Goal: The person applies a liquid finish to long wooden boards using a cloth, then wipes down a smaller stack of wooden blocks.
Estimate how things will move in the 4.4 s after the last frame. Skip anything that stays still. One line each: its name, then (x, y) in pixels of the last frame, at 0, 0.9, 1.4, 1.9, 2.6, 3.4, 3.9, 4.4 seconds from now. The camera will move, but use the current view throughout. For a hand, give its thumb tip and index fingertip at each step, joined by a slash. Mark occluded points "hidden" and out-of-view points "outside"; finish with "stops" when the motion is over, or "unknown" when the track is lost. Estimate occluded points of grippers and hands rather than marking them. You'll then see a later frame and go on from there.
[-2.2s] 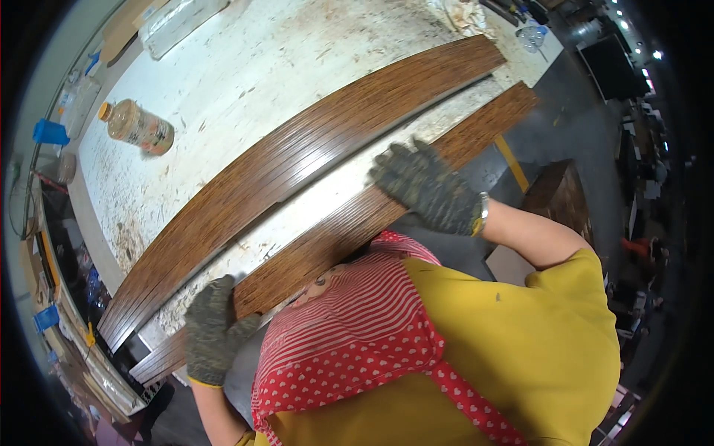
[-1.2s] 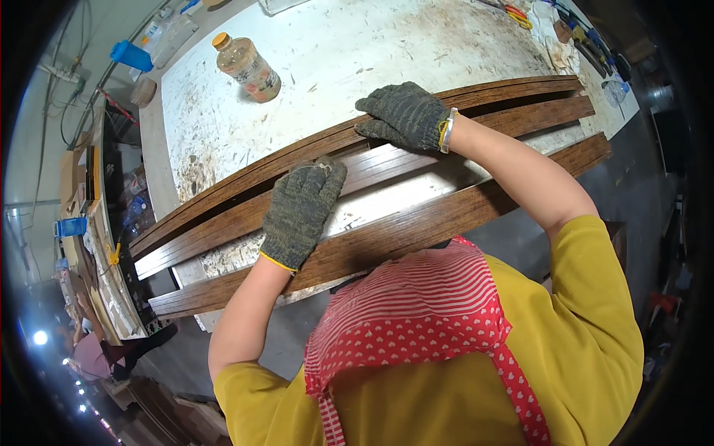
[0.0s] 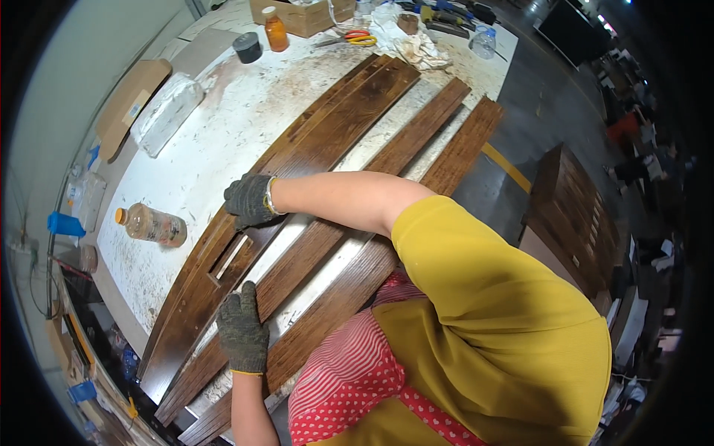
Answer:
bundle of long brown wooden slats: (307, 254) (253, 259) (256, 264) (294, 246) (322, 263) (333, 261) (307, 304) (305, 302)
bundle of long brown wooden slats: (266, 201) (256, 208) (256, 208) (256, 208) (256, 208) (256, 208) (265, 217) (250, 226)
left hand: (261, 317)/(246, 284) (229, 295)/(214, 252) (237, 296)/(227, 251) (252, 304)/(249, 276) (268, 347)/(247, 302) (270, 335)/(254, 314) (236, 270)/(205, 238) (222, 240)/(217, 225)
right hand: (239, 228)/(238, 208) (294, 313)/(282, 311) (265, 297)/(259, 293) (282, 310)/(276, 302) (281, 316)/(274, 305) (288, 311)/(290, 301) (294, 295)/(295, 279) (306, 277)/(298, 276)

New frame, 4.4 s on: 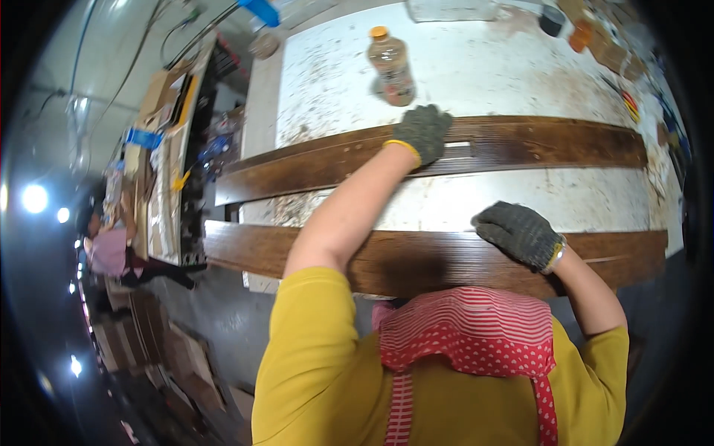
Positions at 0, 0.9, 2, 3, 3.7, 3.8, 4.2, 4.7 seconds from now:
narrow bundle of brown wooden slats: (446, 279) (446, 279) (446, 279) (418, 273) (459, 275) (457, 273) (487, 264) (516, 255)
bundle of long brown wooden slats: (446, 248) (473, 244) (473, 244) (415, 245) (464, 247) (464, 248) (490, 238) (520, 228)
bundle of long brown wooden slats: (441, 145) (460, 127) (467, 212) (415, 217) (466, 220) (466, 220) (491, 211) (518, 200)
left hand: (438, 138)/(441, 123) (433, 141)/(436, 118) (433, 232)/(433, 199) (205, 228)/(209, 228) (202, 190)/(197, 187) (210, 186)/(200, 178) (429, 243)/(428, 199) (458, 250)/(461, 204)
right hand: (486, 236)/(479, 229) (432, 147)/(430, 146) (446, 230)/(461, 212) (508, 229)/(512, 200) (482, 237)/(494, 208) (478, 235)/(494, 210) (480, 234)/(493, 207) (589, 205)/(595, 195)

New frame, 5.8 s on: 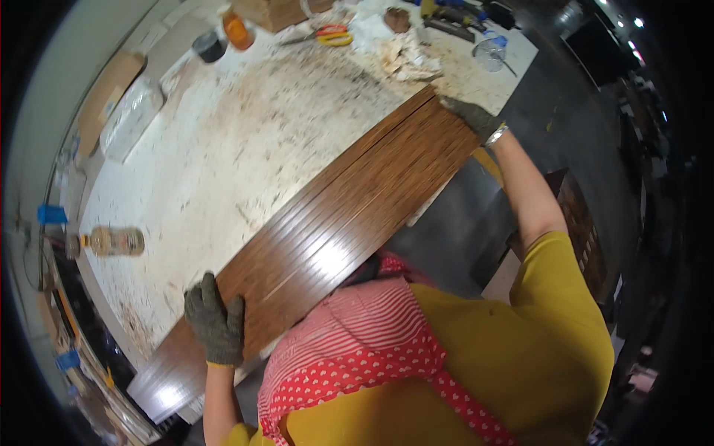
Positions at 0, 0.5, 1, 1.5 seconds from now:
narrow bundle of brown wooden slats: (346, 268) (347, 256) (373, 257) (340, 272)
bundle of long brown wooden slats: (327, 243) (331, 226) (355, 224) (319, 241)
bundle of long brown wooden slats: (306, 217) (312, 203) (335, 206) (300, 213)
small stained sanding block: (423, 35) (423, 35) (424, 33) (411, 102)
left hand: (238, 299)/(208, 277) (226, 310)/(204, 288) (226, 318)/(201, 298) (230, 302)/(205, 280)
right hand: (444, 101)/(437, 94) (451, 53)/(451, 58) (418, 37)/(426, 31) (434, 99)/(403, 87)

